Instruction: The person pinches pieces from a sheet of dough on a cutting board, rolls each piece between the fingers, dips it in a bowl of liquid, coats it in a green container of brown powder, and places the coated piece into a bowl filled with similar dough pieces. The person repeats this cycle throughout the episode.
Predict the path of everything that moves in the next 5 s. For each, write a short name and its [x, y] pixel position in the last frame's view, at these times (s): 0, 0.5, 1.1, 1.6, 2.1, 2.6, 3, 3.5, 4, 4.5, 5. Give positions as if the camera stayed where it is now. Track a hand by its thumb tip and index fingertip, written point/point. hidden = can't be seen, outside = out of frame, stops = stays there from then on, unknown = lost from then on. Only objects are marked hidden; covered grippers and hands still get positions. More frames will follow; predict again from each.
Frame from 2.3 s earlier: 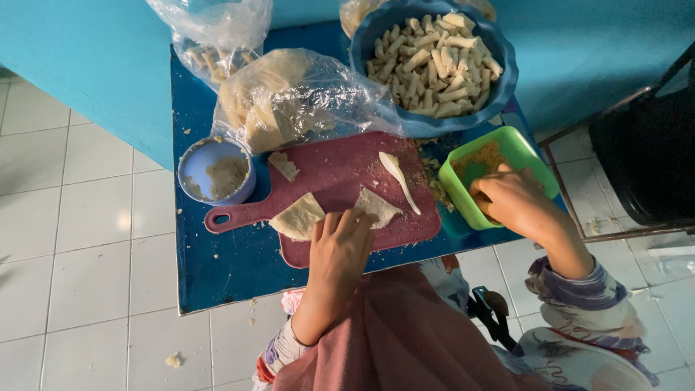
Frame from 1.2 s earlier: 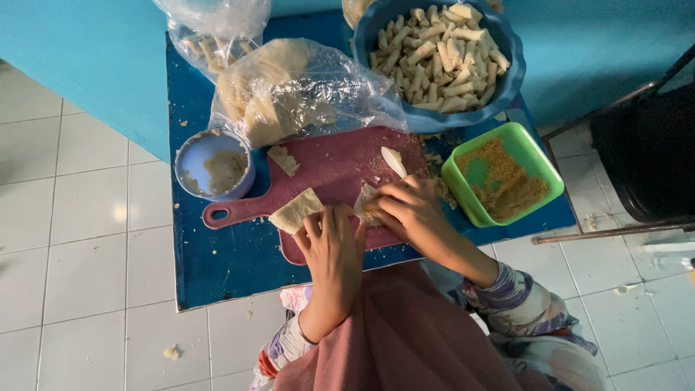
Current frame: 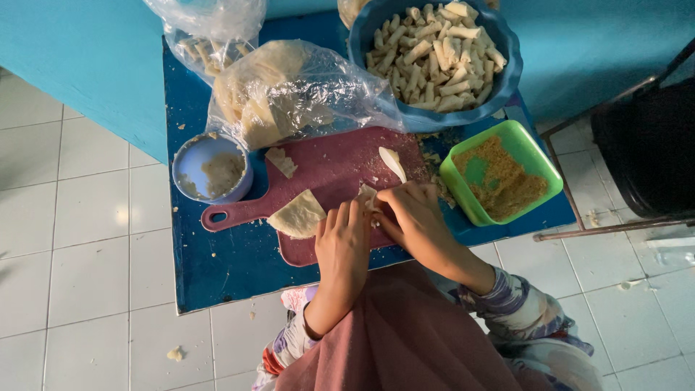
thin dough wrapper piece: [368, 201] [369, 203] [366, 197] [362, 196] [364, 195] [363, 189] [357, 188] [435, 50] hidden hidden hidden
thin dough wrapper piece: hidden hidden hidden hidden hidden hidden hidden hidden hidden [308, 212] [231, 218]
left hand: [367, 215]/[362, 206] [370, 225]/[363, 213] [370, 218]/[356, 205] [362, 200]/[352, 196] [366, 211]/[361, 202] [357, 212]/[361, 193] [329, 203]/[323, 186] [322, 229]/[310, 211] [315, 221]/[311, 217] [314, 217]/[310, 214] [210, 209]/[207, 212]
right hand: [375, 216]/[378, 199] [378, 233]/[370, 211] [376, 213]/[373, 203] [376, 201]/[376, 186] [378, 209]/[375, 194] [382, 201]/[374, 189] [369, 200]/[359, 173] [426, 120]/[425, 85] [342, 228]/[336, 220] [337, 230]/[326, 221] [357, 208]/[348, 194]

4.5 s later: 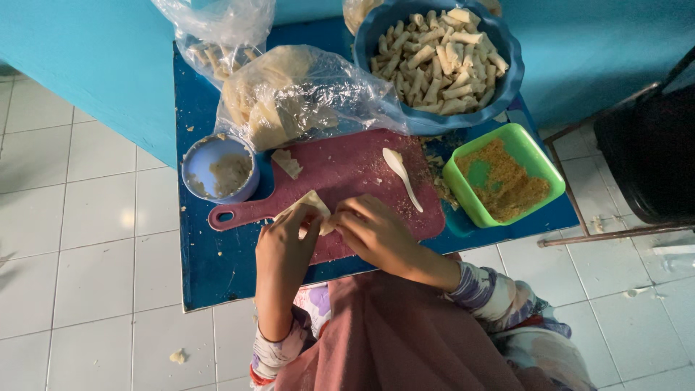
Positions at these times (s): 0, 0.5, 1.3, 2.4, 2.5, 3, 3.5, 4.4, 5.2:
white plastic spoon: [402, 174] [402, 174] [396, 177] [385, 195] [384, 194] [380, 197] [397, 166] [380, 202] [394, 173]
thin dough wrapper piece: [312, 214] [236, 219] [288, 205] [380, 219] stops
left hand: [317, 219]/[314, 216] [216, 211]/[213, 213] [277, 203]/[270, 198] [367, 231]/[363, 218] stops
right hand: [340, 232]/[329, 223] [360, 211]/[352, 197] [409, 186]/[401, 177] [401, 212]/[377, 197] [396, 211]/[378, 198] [391, 212]/[380, 199] [415, 186]/[405, 172] [398, 218]/[394, 211] [419, 196]/[406, 180]

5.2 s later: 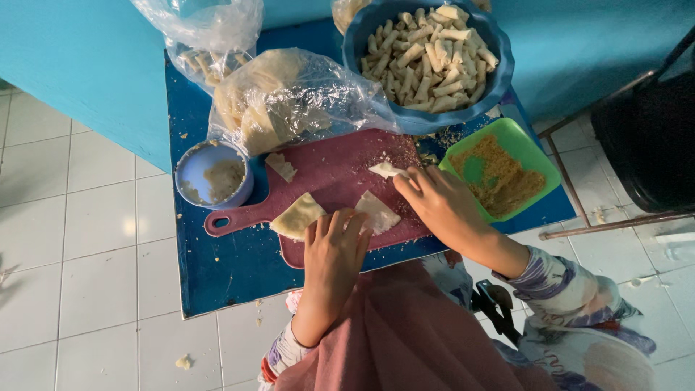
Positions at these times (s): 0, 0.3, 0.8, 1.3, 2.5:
left hand: [365, 231]/[363, 216] [367, 232]/[363, 216] [364, 231]/[364, 214] [350, 227]/[339, 216] [367, 234]/[349, 215]
right hand: [416, 194]/[403, 179] [416, 183]/[409, 169] [483, 175]/[485, 157] [478, 197]/[476, 191] [370, 232]/[365, 220]

